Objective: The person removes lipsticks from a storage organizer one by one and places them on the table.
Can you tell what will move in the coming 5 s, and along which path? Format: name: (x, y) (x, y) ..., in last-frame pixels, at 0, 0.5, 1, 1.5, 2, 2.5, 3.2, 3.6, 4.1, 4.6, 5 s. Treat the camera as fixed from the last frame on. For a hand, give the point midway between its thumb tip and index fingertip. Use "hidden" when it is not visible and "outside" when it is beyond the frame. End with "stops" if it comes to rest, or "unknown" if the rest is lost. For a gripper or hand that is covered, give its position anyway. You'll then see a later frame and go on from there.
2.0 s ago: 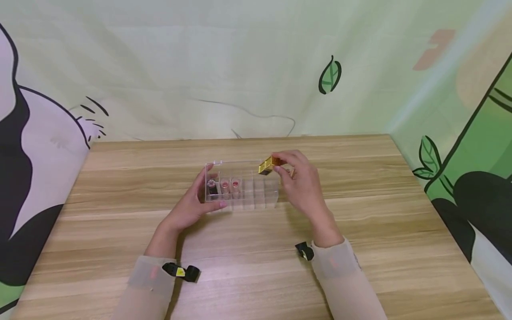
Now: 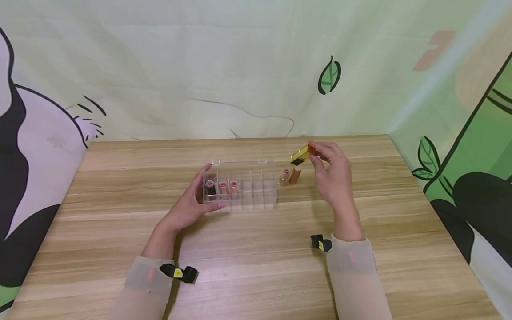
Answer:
gold and black square lipstick: (302, 155) (306, 154) (312, 154) (314, 155) (316, 158) (312, 163) (310, 168) (307, 171) stops
right hand: (303, 150) (308, 150) (313, 149) (316, 150) (317, 153) (311, 157) (308, 161) (305, 164) stops

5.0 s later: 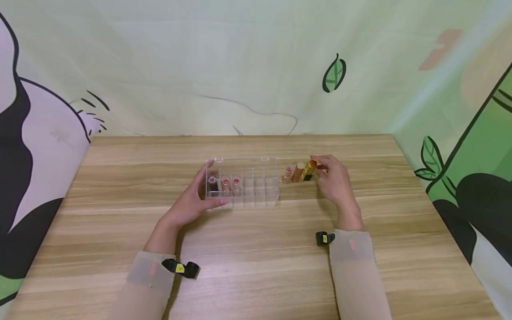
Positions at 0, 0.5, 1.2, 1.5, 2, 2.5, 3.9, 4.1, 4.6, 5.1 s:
right hand: (307, 162) (307, 163) (304, 157) (297, 156) (290, 156) (278, 159) (257, 169) (256, 171) (248, 174) (243, 177)

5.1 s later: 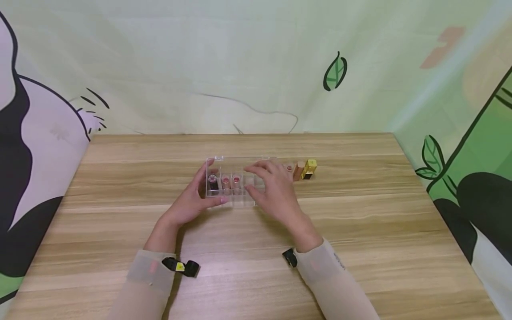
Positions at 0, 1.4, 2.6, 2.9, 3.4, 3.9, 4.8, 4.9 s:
clear-capped rose gold lipstick: (237, 184) (237, 184) (239, 184) (239, 183) (239, 182) (241, 180) (245, 175) (246, 175)
right hand: (243, 176) (232, 177) (235, 178) (236, 177) (238, 175) (240, 173) (247, 168) (248, 167)

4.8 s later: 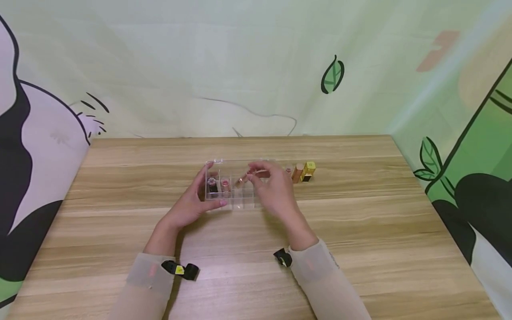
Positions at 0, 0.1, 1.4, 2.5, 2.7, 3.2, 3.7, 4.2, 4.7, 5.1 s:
clear-capped rose gold lipstick: (244, 178) (245, 178) (254, 172) (267, 169) (271, 168) (277, 166) (285, 165) (292, 169) (293, 173) (291, 177)
right hand: (246, 170) (247, 169) (258, 163) (273, 158) (276, 157) (282, 157) (289, 157) (295, 158) (293, 163) (291, 167)

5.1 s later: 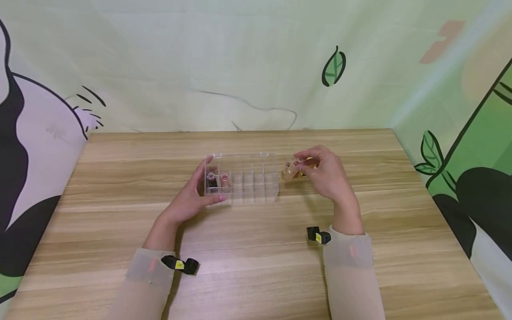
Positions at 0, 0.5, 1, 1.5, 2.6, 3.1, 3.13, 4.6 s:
clear-capped rose gold lipstick: (291, 172) (289, 177) (289, 180) (289, 181) (289, 182) (289, 183) (289, 183) hidden
right hand: (291, 162) (287, 169) (285, 172) (285, 173) (285, 174) (284, 175) (284, 175) (267, 174)

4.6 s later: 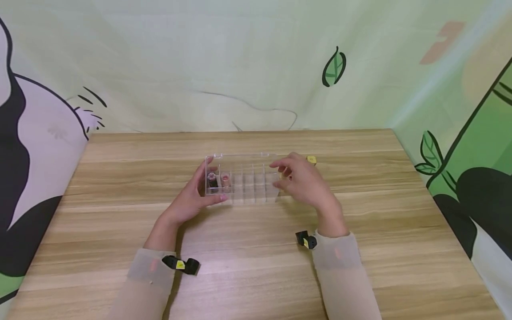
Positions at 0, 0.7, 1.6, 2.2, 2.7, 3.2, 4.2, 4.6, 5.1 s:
right hand: (268, 174) (251, 173) (242, 171) (234, 174) (229, 176) (227, 176) (223, 175) (223, 175) (223, 171)

